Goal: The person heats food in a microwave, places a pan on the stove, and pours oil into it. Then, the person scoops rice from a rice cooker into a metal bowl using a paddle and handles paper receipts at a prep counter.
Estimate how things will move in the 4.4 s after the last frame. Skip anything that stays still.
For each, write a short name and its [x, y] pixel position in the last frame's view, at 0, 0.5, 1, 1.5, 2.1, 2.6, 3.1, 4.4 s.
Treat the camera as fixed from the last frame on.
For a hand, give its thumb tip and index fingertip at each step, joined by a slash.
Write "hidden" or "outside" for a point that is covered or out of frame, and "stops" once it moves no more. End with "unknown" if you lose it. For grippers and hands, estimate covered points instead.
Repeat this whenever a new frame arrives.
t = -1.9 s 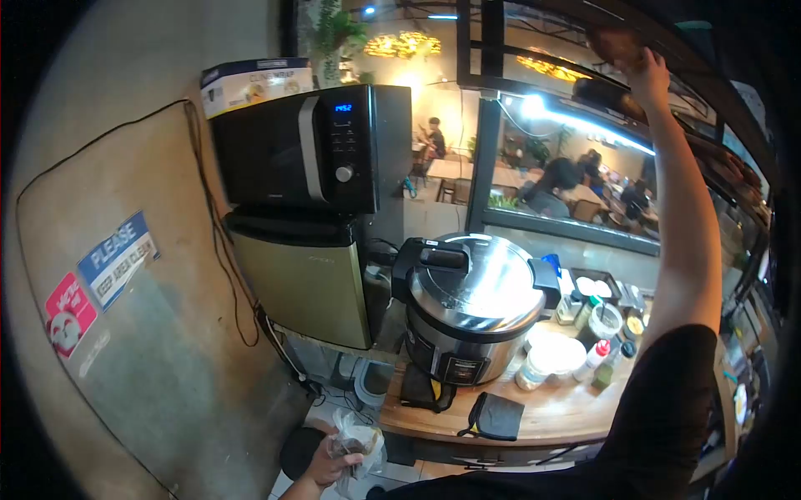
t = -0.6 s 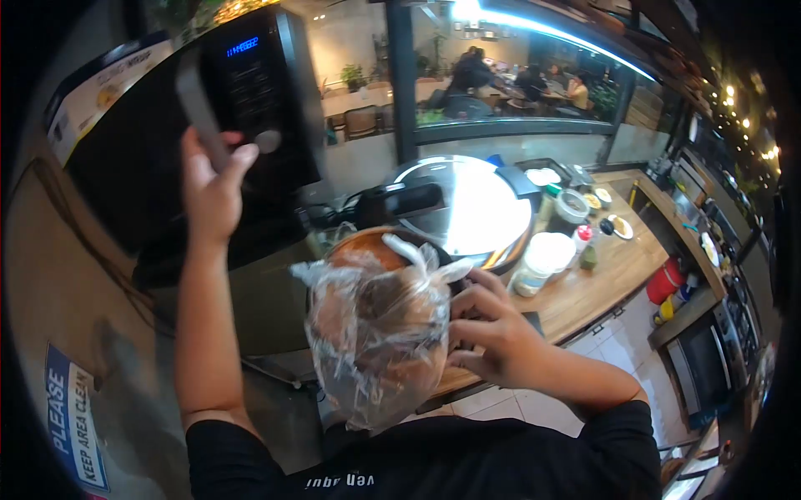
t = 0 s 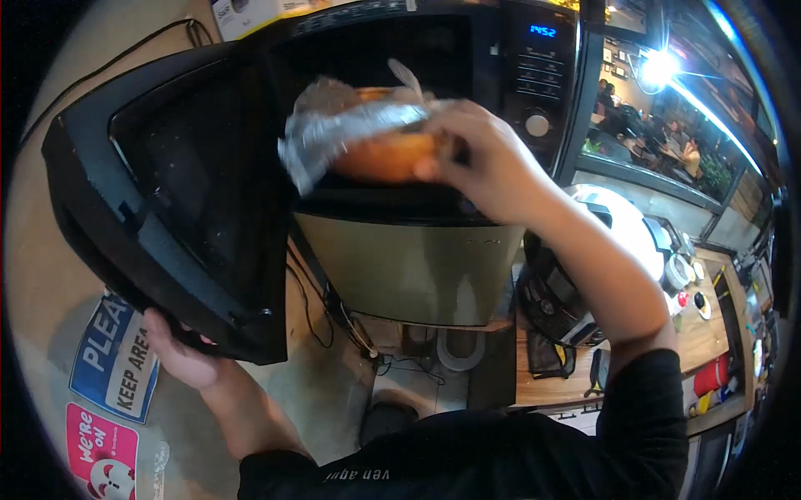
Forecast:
wooden bowl: [386, 147] [417, 100] hidden hidden hidden hidden hidden hidden
clear plastic bag of food: [344, 122] [409, 76] hidden hidden hidden hidden hidden hidden
black microwave door: [175, 200] [346, 136] [377, 79] [378, 81] [378, 81] [378, 81] hidden hidden
left hand: [144, 319]/[165, 285] [361, 264]/[335, 202] [515, 149]/[497, 114] [504, 164]/[495, 117] [504, 163]/[493, 117] [498, 160]/[480, 118] [634, 443]/[643, 422] outside
right hand: [426, 174]/[433, 144] [449, 99]/[448, 88] [546, 158]/[567, 134] [546, 152]/[534, 123] [535, 135]/[539, 120] [539, 416]/[542, 405] outside unknown

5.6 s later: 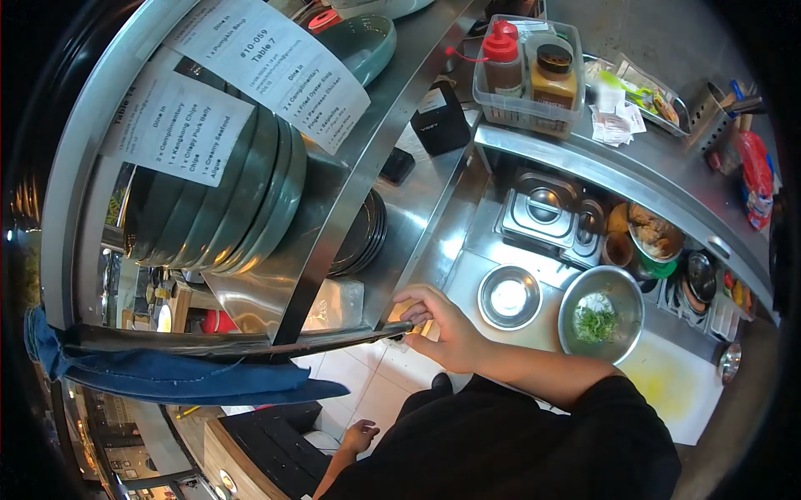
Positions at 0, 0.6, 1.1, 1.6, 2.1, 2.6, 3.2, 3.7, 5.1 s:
left hand: [379, 429]/[372, 425] [381, 422]/[375, 416] [382, 425]/[375, 420] [375, 451]/[372, 448] [360, 495]/[361, 497] [347, 460]/[349, 459] [265, 393]/[266, 393] [219, 336]/[221, 338] [285, 229]/[288, 230]
right hand: [411, 338]/[398, 301] [421, 340]/[409, 313] [401, 381]/[389, 364] [358, 413]/[350, 404] [392, 377]/[395, 372] [337, 359]/[341, 354] [246, 303]/[249, 299] [236, 241]/[237, 239] [290, 172]/[293, 156]

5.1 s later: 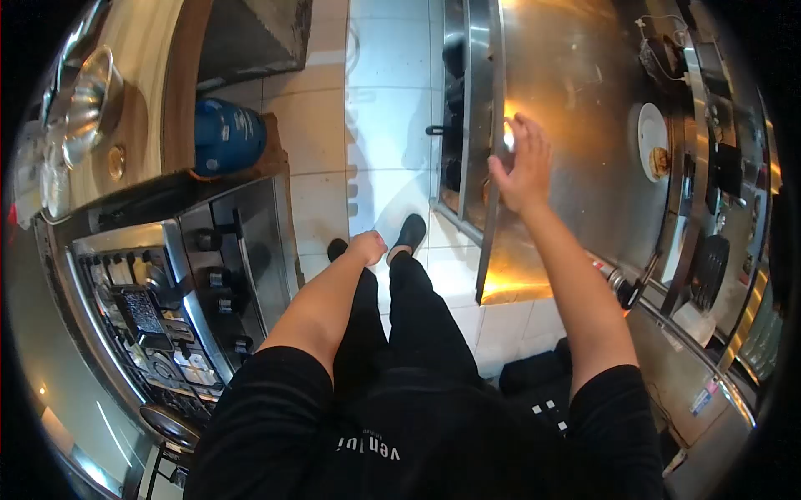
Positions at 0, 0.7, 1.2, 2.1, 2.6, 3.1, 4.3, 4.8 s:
small black frying pan: hidden hidden hidden [415, 39] [353, 356] [167, 403] [158, 377] [158, 377]
left hand: [383, 247]/[378, 244] [439, 74]/[435, 71] [464, 48]/[446, 55] [417, 49]/[411, 60] [324, 364]/[315, 360] [186, 440]/[188, 437] [239, 437]/[241, 431] [114, 383]/[107, 372]
right hand: [495, 159]/[510, 120] [492, 152]/[504, 124] [493, 148]/[501, 130] [495, 155]/[512, 113] [497, 161]/[512, 126] [326, 350]/[319, 342] [249, 379]/[261, 364] [260, 308]/[263, 292]

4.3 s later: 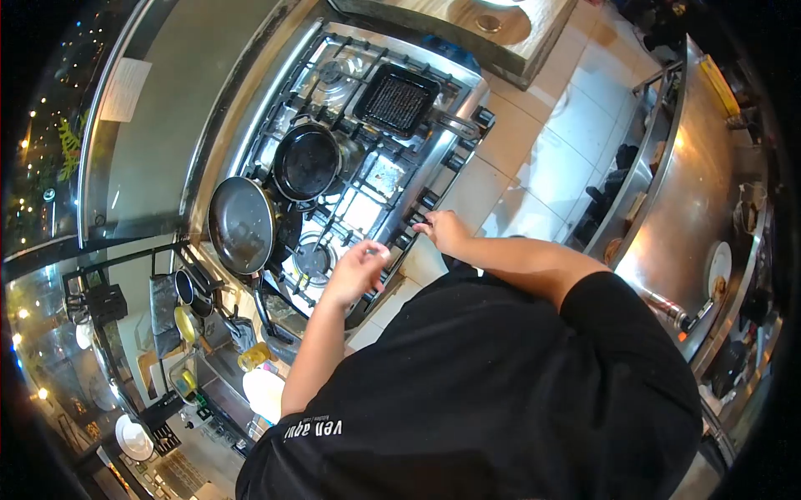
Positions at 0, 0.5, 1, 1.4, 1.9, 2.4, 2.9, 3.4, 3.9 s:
red-capped oil squeeze bottle: hidden outside outside outside outside [321, 74] [226, 185] [216, 200] [245, 156]
left hand: [386, 251]/[384, 252] [434, 73]/[424, 66] outside outside [322, 16]/[302, 13] [338, 102]/[336, 101] [238, 193]/[233, 176] [232, 204]/[227, 190] [256, 181]/[235, 171]
right hand: [413, 228]/[429, 227] [486, 182]/[485, 179] [628, 171]/[628, 171] [613, 144]/[607, 142] [589, 121]/[583, 120] [592, 172]/[586, 170] [596, 212]/[591, 209] [600, 203]/[595, 201] [606, 157]/[600, 157]

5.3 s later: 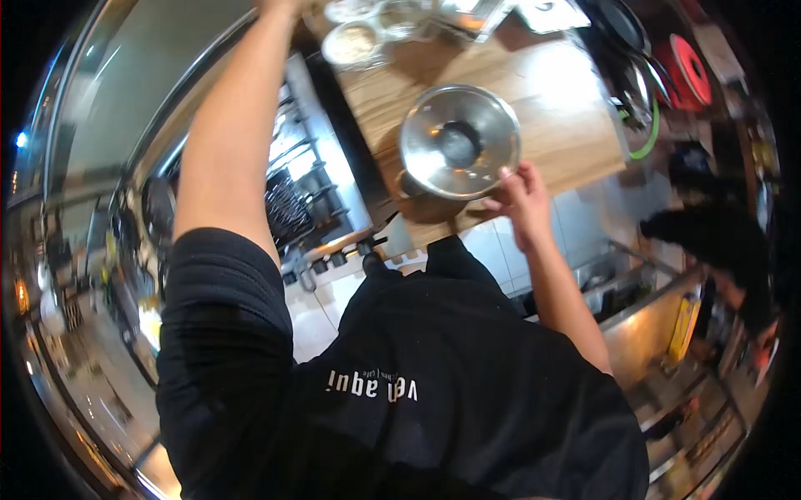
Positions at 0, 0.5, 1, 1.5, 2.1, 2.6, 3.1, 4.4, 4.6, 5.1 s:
metal mixing bowl: [459, 142] [265, 219] [221, 395] [268, 438] [339, 463] [306, 496] outside stops
white rice paddle: hidden hidden [159, 354] [159, 354] [156, 357] [264, 494] outside outside outside outside
left hand: outside [253, 362]/[237, 353] [234, 416]/[233, 409] [280, 451]/[279, 450] [353, 468]/[354, 468] outside outside outside outside outside
right hand: [504, 172]/[507, 164] [325, 217]/[311, 191] [214, 393]/[211, 391] [173, 383]/[168, 383] [153, 365]/[151, 363] [261, 494]/[263, 498] outside outside outside outside

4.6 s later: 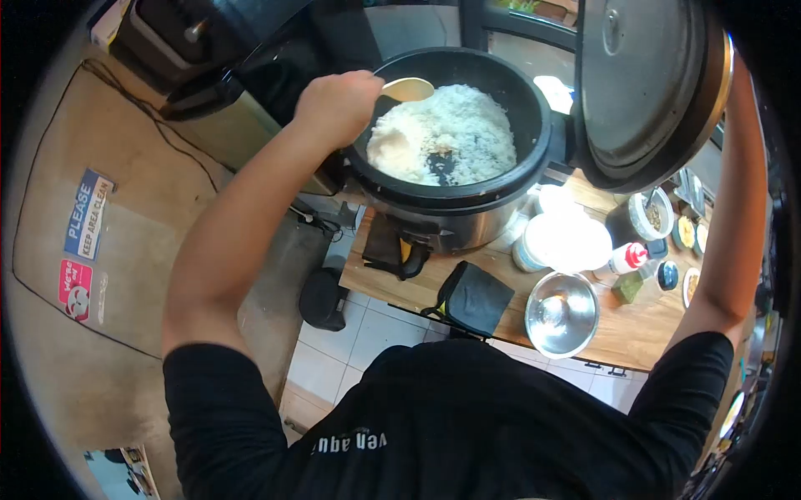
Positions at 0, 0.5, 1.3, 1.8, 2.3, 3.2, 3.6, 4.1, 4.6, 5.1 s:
metal mixing bowl: [562, 314] [562, 314] [562, 314] [562, 314] [562, 314] [482, 301] [455, 289] [473, 303] [473, 307] [463, 314]
white rice paddle: [400, 90] [436, 100] [436, 145] [451, 172] [456, 173] [430, 152] [448, 160] [456, 293] [444, 316] [452, 317]
rice cooker lid: [651, 87] [642, 149] [642, 149] [642, 149] [642, 149] [642, 149] [642, 149] hidden hidden hidden
scoop of cooked rice: hidden hidden hidden [458, 185] [466, 185] [444, 161] [467, 173] [462, 306] [468, 310] [458, 317]
left hand: [367, 96]/[373, 92] [406, 102]/[411, 102] [414, 131]/[417, 137] [430, 164]/[424, 165] [442, 170]/[433, 169] [408, 141]/[410, 147] [416, 154]/[418, 157] [422, 258]/[437, 261] [407, 283]/[428, 286] [413, 288]/[430, 293]

